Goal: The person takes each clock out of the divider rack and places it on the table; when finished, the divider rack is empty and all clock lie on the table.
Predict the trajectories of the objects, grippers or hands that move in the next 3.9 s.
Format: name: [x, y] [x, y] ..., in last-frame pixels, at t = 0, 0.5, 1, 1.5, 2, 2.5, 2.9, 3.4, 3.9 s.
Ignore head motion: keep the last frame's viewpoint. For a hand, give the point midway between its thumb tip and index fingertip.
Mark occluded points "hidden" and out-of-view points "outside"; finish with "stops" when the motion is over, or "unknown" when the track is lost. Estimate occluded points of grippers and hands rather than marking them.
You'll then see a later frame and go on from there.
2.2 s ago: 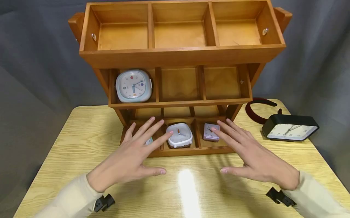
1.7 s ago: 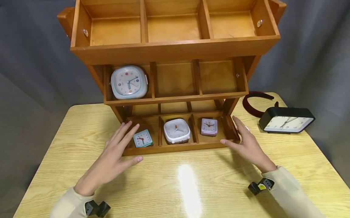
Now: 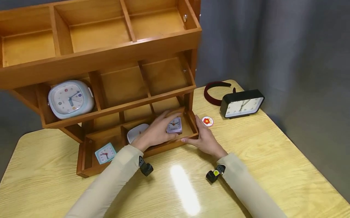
small purple square clock: [174, 125] [175, 125] [177, 126] [176, 126] [174, 124] [167, 154] [185, 170] [187, 164] [187, 164]
left hand: [180, 123] [182, 124] [182, 126] [183, 126] [180, 124] [176, 152] [191, 167] [193, 163] [193, 162]

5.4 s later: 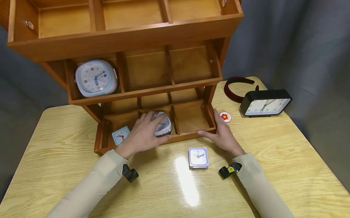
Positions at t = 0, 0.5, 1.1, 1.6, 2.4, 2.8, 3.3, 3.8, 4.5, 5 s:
white rounded-square clock: [160, 124] [160, 123] [161, 124] [161, 123] [159, 124] [165, 143] [165, 156] [169, 164] [172, 161] [172, 161]
left hand: [171, 124] [167, 122] [169, 123] [169, 123] [169, 124] [176, 144] [175, 157] [178, 165] [182, 161] [182, 161]

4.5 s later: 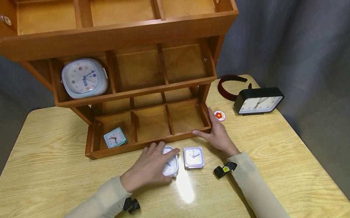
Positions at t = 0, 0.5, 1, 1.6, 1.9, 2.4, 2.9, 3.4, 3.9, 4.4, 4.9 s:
small teal square clock: [115, 138] [115, 138] [115, 138] [115, 138] [115, 138] [114, 137] [117, 135] [120, 136] [120, 134] [117, 134] [122, 150]
left hand: [177, 162] [177, 162] [177, 159] [148, 140] [134, 133] [124, 127] [129, 132] [129, 135] [127, 132] [126, 133] [133, 149]

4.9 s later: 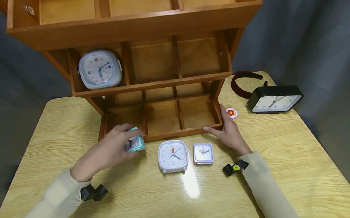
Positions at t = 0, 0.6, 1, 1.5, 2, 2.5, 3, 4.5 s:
small teal square clock: [135, 142] [138, 156] [139, 159] [141, 159] [138, 159] stops
large light blue rounded clock: [100, 70] [100, 70] [100, 70] [100, 70] [100, 70] [100, 70] [100, 70] [107, 67]
left hand: [144, 142] [147, 156] [148, 160] [150, 159] [150, 155] [118, 96] [110, 74] [121, 68]

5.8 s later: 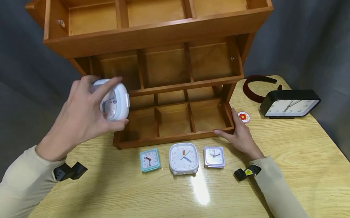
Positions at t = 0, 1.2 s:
large light blue rounded clock: [111, 102] [117, 164]
left hand: [128, 102] [132, 160]

